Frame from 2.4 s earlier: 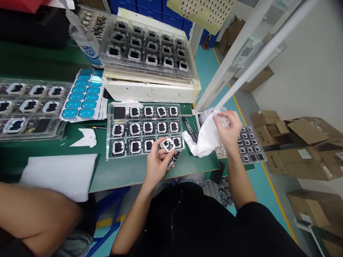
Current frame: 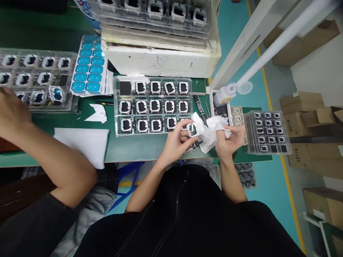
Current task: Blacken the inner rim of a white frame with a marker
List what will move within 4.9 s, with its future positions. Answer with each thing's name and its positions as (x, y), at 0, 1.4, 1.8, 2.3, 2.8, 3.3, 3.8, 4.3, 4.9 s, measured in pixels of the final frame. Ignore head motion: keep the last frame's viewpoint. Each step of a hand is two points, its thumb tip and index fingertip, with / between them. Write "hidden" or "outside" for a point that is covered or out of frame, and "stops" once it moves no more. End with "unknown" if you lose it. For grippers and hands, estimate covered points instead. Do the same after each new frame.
white square plastic frame: (192, 129) (196, 138) (195, 137) (198, 143) (200, 147) (201, 145) (199, 147) stops
white wiping cloth: (211, 133) (210, 134) (208, 134) (214, 136) (216, 142) (214, 144) (217, 146) stops
black marker: (195, 145) (194, 152) (193, 152) (190, 161) (189, 165) (196, 162) (194, 163) (197, 164) (192, 166)
left hand: (199, 138)/(193, 123) (198, 145)/(200, 130) (196, 145)/(201, 129) (200, 156)/(201, 134) (202, 161)/(203, 138) (203, 157)/(204, 135) (200, 158)/(203, 142) (203, 158)/(206, 145) (201, 158)/(201, 143)
right hand: (220, 128)/(222, 128) (202, 133)/(206, 134) (198, 133)/(200, 134) (222, 127)/(224, 129) (217, 137)/(225, 142) (204, 140)/(216, 147) (220, 142)/(232, 148) (209, 146)/(219, 154) (221, 143)/(230, 152)

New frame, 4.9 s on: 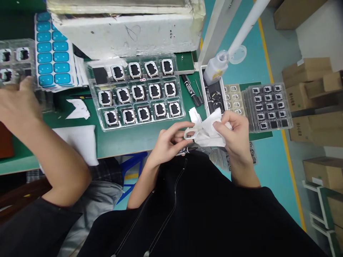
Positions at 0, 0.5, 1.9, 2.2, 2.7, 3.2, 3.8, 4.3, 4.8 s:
white square plastic frame: (191, 133) (189, 131) (181, 123) (181, 123) (184, 126) (184, 129) (185, 132) (181, 119) (183, 119)
white wiping cloth: (209, 130) (207, 129) (204, 118) stops
black marker: (185, 151) (182, 151) (182, 141) (182, 141) (183, 140) (183, 141) (184, 141) (182, 137) (185, 140)
left hand: (193, 142)/(192, 126) (191, 143)/(189, 123) (188, 130)/(179, 116) (187, 131)/(180, 117) (189, 130)/(187, 122) (186, 131)/(189, 126) (185, 132)/(190, 130) (187, 127)/(179, 109) (189, 129)/(179, 108)
right hand: (213, 123)/(224, 131) (213, 114)/(220, 122) (175, 152)/(184, 144) (175, 152)/(182, 139) (176, 152)/(182, 141) (176, 151)/(182, 140) (176, 151)/(182, 141) (178, 149)/(182, 137) (181, 150)/(195, 132)

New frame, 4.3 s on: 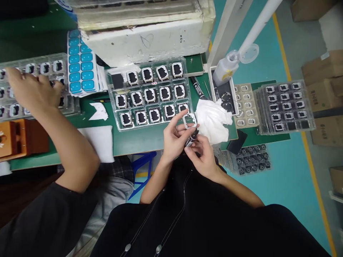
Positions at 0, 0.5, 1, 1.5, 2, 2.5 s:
black marker: (191, 138) (194, 141) (196, 141) (196, 141) (193, 141) (189, 145)
left hand: (196, 128)/(188, 110) (198, 130)/(188, 110) (197, 130)/(187, 107) (198, 132)/(186, 108) (195, 128)/(185, 106) (192, 134)/(181, 110)
right hand: (187, 150)/(191, 138) (189, 151)/(204, 133) (191, 150)/(208, 133) (191, 150)/(209, 134) (188, 149)/(203, 136) (198, 132)/(192, 112)

